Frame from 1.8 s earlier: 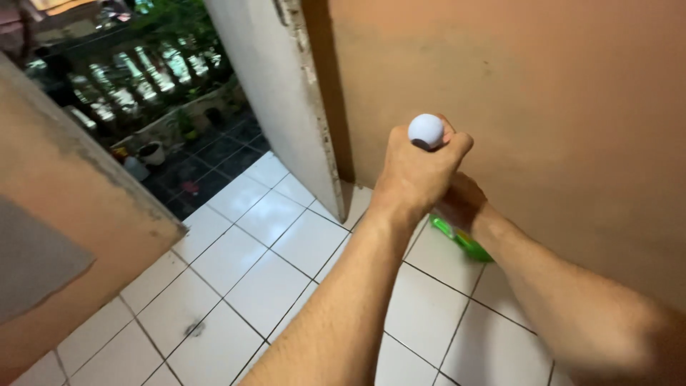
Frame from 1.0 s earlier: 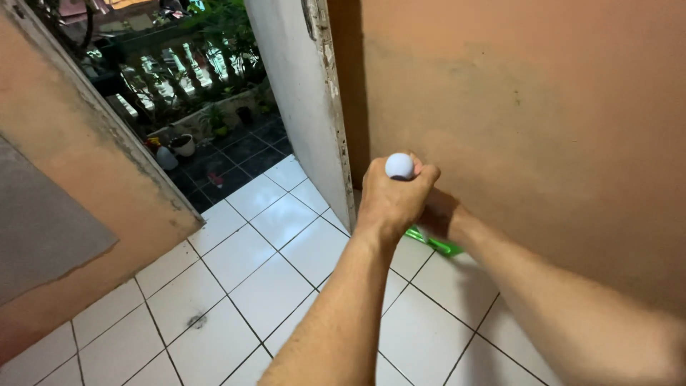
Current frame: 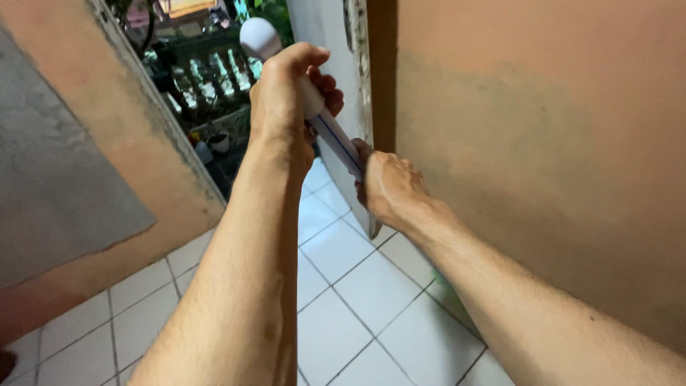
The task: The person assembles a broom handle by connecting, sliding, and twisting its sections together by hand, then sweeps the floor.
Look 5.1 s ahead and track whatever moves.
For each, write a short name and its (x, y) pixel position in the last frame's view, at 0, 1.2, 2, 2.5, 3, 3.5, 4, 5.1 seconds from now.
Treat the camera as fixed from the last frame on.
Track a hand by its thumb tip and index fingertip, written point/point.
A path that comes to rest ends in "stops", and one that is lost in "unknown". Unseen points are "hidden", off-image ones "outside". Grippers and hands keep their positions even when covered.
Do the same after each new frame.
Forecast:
broom with green head and pale handle: (345, 152) (268, 180) (330, 118) (348, 147) (276, 207) (178, 190) (385, 236) (289, 202)
left hand: (317, 56)/(321, 67) (229, 90)/(228, 105) (333, 104)/(327, 115) (355, 138)/(351, 148) (251, 151)/(254, 166) (106, 83)/(131, 107) (361, 161)/(365, 181) (254, 89)/(260, 111)
right hand: (368, 184)/(356, 150) (267, 191)/(296, 211) (354, 142)/(353, 149) (344, 172)/(347, 168) (289, 221)/(300, 212) (221, 203)/(216, 199) (409, 265)/(405, 248) (290, 215)/(309, 235)

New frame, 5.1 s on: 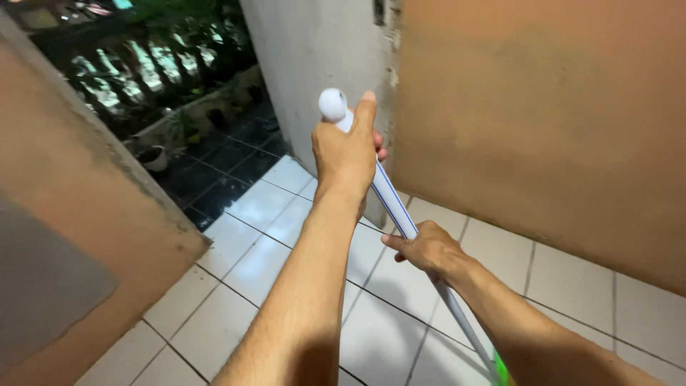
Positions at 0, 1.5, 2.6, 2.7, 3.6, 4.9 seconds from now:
broom with green head and pale handle: (407, 227) (237, 220) (124, 261) (127, 265) (191, 180) (232, 157)
left hand: (372, 94)/(370, 123) (219, 99)/(222, 133) (50, 23)/(73, 44) (94, 80)/(107, 102) (148, 56)/(152, 55) (191, 74)/(198, 88)
right hand: (383, 240)/(402, 255) (237, 241)/(246, 238) (107, 222)/(135, 231) (105, 257)/(132, 268) (187, 179)/(219, 176) (233, 168)/(252, 175)

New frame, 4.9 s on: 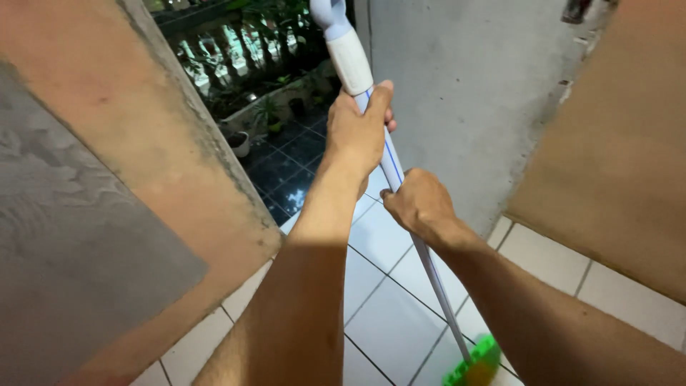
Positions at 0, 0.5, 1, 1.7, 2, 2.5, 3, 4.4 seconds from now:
broom with green head and pale handle: (399, 188) (357, 154) (295, 186) (312, 45) (316, 30) (250, 99) (232, 265) outside
left hand: (390, 86)/(386, 101) (386, 59)/(377, 66) outside (310, 33)/(319, 34) (318, 28)/(310, 23) (248, 110)/(258, 104) (245, 286)/(233, 286) outside
right hand: (385, 196)/(403, 205) (341, 145)/(356, 153) (242, 114)/(299, 157) (313, 193)/(326, 176) (292, 140)/(299, 111) (205, 64)/(233, 39) (195, 229)/(210, 231) outside

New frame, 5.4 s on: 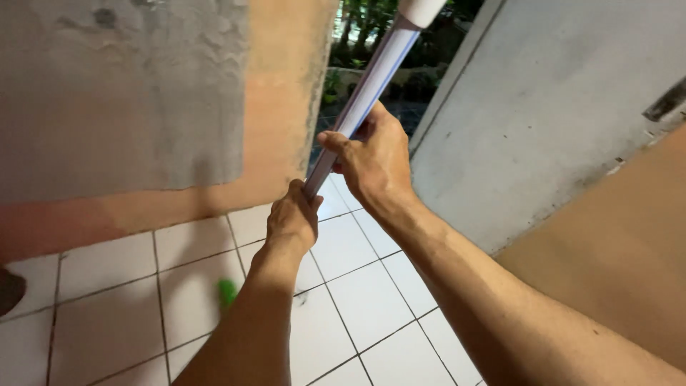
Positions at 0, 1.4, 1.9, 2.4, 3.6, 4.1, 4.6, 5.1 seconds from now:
broom with green head and pale handle: (319, 174) (358, 83) (402, 69) (409, 102) (518, 159) (490, 126) (481, 72) (493, 99)
left hand: (318, 197)/(306, 193) (363, 111)/(356, 107) (423, 36)/(430, 28) outside/(486, 21) (588, 83)/(566, 98) (570, 54)/(550, 68) outside/(569, 14) (561, 12)/(538, 37)
right hand: (324, 135)/(340, 118) (353, 43)/(365, 25) (433, 16)/(463, 2) (416, 82)/(439, 62) (513, 145)/(550, 136) (473, 147)/(481, 152) (469, 86)/(488, 91) (486, 128)/(501, 125)

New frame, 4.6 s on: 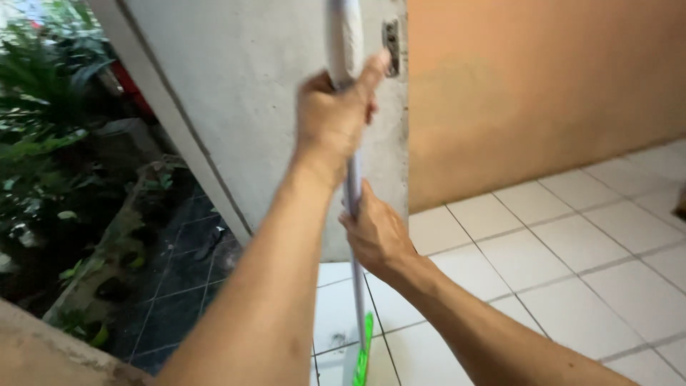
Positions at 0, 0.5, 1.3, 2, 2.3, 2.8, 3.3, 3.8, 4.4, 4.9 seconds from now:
broom with green head and pale handle: (354, 198) (362, 190) (332, 183) (265, 179) (314, 227) (310, 259) (345, 129) (293, 88) (266, 229) (292, 256)
left hand: (385, 57)/(375, 87) (323, 81)/(323, 113) (312, 112)/(313, 131) (231, 44)/(231, 80) (283, 112)/(282, 136) (295, 152)/(288, 179) (361, 159)/(364, 179) (320, 94)/(331, 122) (326, 148)/(336, 178) (351, 148)/(355, 171)
right hand: (341, 211)/(352, 191) (385, 209)/(378, 190) (339, 197)/(341, 194) (278, 193)/(284, 185) (326, 245)/(332, 228) (306, 265)/(325, 280) (274, 253)/(307, 272) (289, 244)/(300, 233) (248, 221)/(262, 245) (307, 218)/(316, 236)

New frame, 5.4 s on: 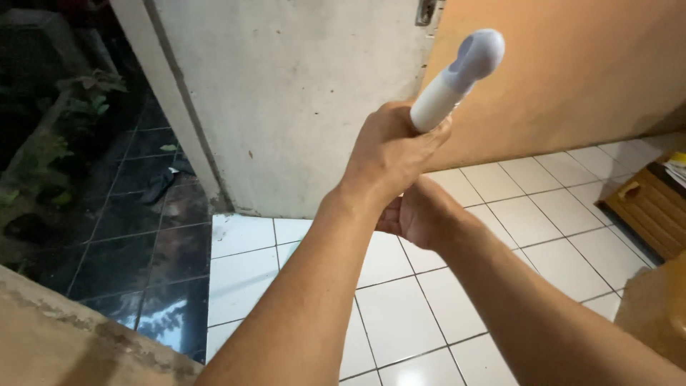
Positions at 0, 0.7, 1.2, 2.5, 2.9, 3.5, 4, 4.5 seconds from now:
broom with green head and pale handle: (429, 113) (440, 313) (409, 316) (312, 325) (342, 329) (297, 317) (306, 283) (411, 308)
left hand: (447, 122)/(431, 138) (439, 245)/(422, 251) (403, 268)/(387, 275) (329, 304)/(330, 316) (350, 319)/(356, 334) (303, 318)/(308, 331) (290, 265)/(300, 270) (388, 287)/(406, 297)
right hand: (367, 172)/(356, 182) (447, 308)/(445, 322) (394, 304)/(399, 313) (316, 332)/(317, 349) (335, 334)/(331, 346) (305, 337)/(299, 347) (301, 276)/(302, 288) (450, 344)/(438, 312)

